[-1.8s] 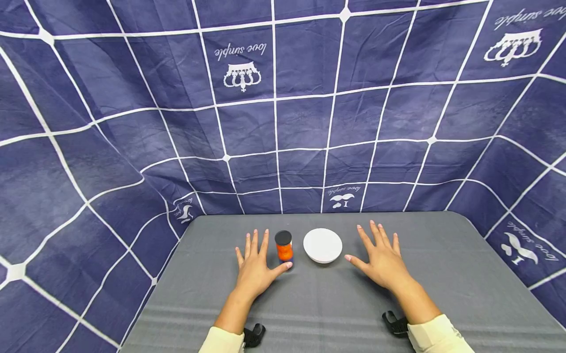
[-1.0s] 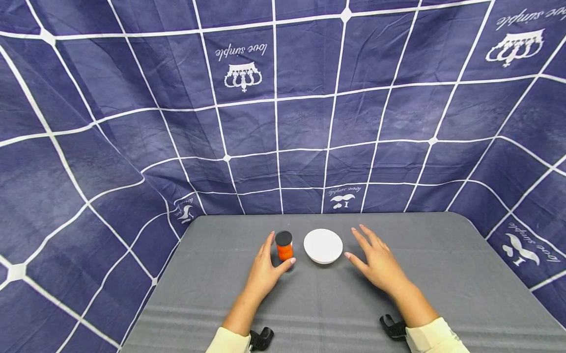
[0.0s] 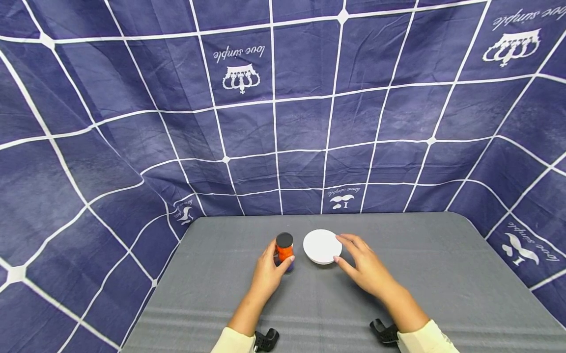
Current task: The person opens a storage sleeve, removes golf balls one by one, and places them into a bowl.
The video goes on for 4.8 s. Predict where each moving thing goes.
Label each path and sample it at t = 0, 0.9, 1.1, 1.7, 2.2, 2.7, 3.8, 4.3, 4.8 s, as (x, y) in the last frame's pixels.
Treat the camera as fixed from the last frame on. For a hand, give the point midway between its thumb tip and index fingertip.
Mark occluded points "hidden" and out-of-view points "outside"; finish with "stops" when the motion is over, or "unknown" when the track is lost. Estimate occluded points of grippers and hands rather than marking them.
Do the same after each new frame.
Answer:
clear plastic storage sleeve: (286, 255) (296, 257) (299, 259) (301, 266) (302, 268) (302, 268) (302, 268) (301, 267) (299, 264)
black round sleeve cap: (285, 240) (307, 248) (311, 251) (316, 260) (318, 264) (318, 265) (318, 264) (318, 261) (320, 257)
orange-yellow golf ball: (285, 250) (301, 254) (304, 255) (307, 262) (308, 266) (309, 267) (309, 266) (308, 264) (307, 260)
orange-yellow golf ball: (286, 257) (293, 260) (295, 263) (297, 268) (298, 270) (298, 270) (297, 270) (296, 269) (296, 266)
left hand: (284, 250) (301, 258) (304, 260) (306, 267) (308, 271) (308, 271) (308, 270) (307, 269) (306, 265)
right hand: (334, 251) (317, 256) (312, 257) (308, 265) (309, 269) (310, 270) (312, 269) (310, 266) (312, 261)

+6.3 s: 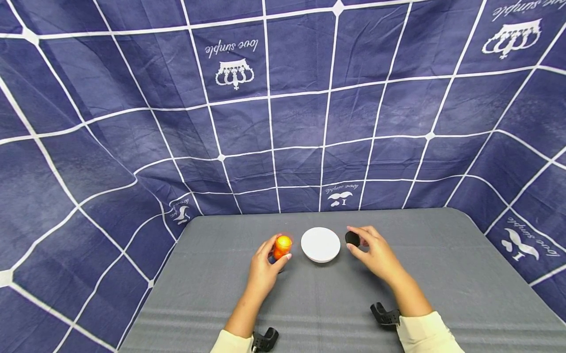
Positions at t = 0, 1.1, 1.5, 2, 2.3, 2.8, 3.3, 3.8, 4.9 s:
clear plastic storage sleeve: (280, 251) (278, 250) (278, 250) (280, 251) (280, 251) (282, 251) (283, 251) (288, 254) (298, 259)
black round sleeve cap: (352, 239) (355, 255) stops
orange-yellow golf ball: (283, 244) (280, 242) (280, 242) (283, 243) (282, 243) (285, 244) (288, 244) (296, 247) (308, 256)
orange-yellow golf ball: (279, 254) (277, 252) (277, 252) (279, 254) (280, 254) (281, 254) (281, 254) (286, 256) (295, 261)
left hand: (282, 248) (279, 248) (280, 248) (281, 250) (280, 250) (281, 251) (285, 251) (292, 254) (302, 261)
right hand: (347, 240) (351, 257) (350, 259) (350, 258) (351, 252) (353, 242) (345, 241) (335, 243) (315, 260)

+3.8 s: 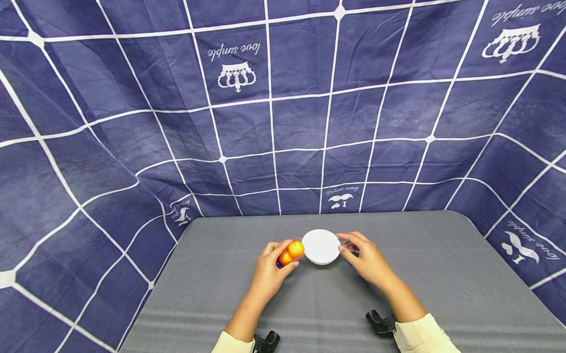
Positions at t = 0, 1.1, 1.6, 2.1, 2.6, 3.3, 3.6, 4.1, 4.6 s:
clear plastic storage sleeve: (288, 256) (299, 261) stops
orange-yellow golf ball: (296, 249) (309, 258) (309, 261) (307, 261) (307, 260) (308, 262) (316, 263) stops
orange-yellow golf ball: (287, 258) (295, 263) (293, 258) (292, 254) (292, 254) (294, 255) (302, 262) stops
blue golf ball: (279, 264) hidden hidden hidden hidden hidden hidden (289, 255) (288, 255)
left hand: (292, 256) (303, 263) stops
right hand: (336, 245) (316, 261) stops

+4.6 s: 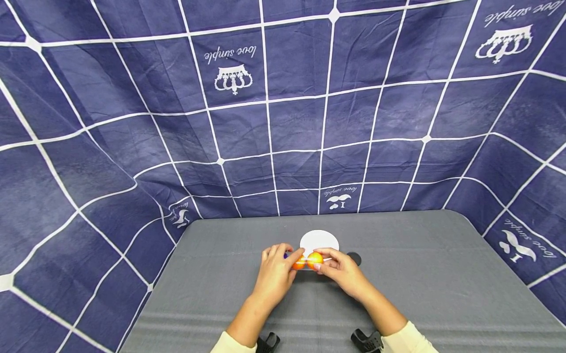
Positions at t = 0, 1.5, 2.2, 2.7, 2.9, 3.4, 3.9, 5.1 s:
orange-yellow golf ball: (315, 261) (317, 252) (319, 245) (317, 246) (316, 247) (315, 250) stops
orange-yellow golf ball: (299, 263) (290, 261) (284, 256) stops
blue golf ball: (287, 256) (284, 268) (278, 263) stops
left hand: (297, 264) (296, 261) (286, 255) stops
right hand: (313, 264) (314, 254) (316, 249) (312, 250) (311, 250) (311, 252) (311, 255) (313, 241)

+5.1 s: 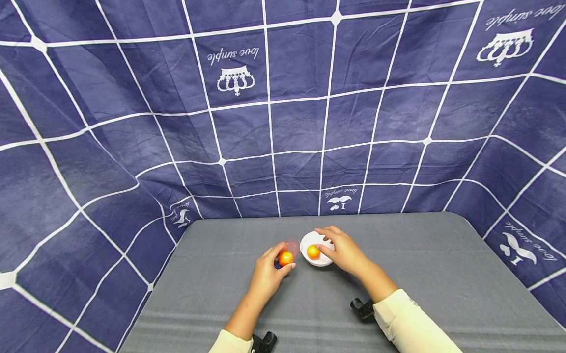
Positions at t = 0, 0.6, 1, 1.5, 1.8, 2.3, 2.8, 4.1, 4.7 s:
orange-yellow golf ball: (286, 259) (286, 258) (287, 258) (288, 259) (288, 259) (288, 257) (293, 260) (312, 262) (313, 259)
blue golf ball: (278, 264) (280, 264) hidden hidden hidden hidden hidden (297, 264) (298, 262)
right hand: (314, 241) (312, 245) (312, 249) (309, 257) (309, 260) stops

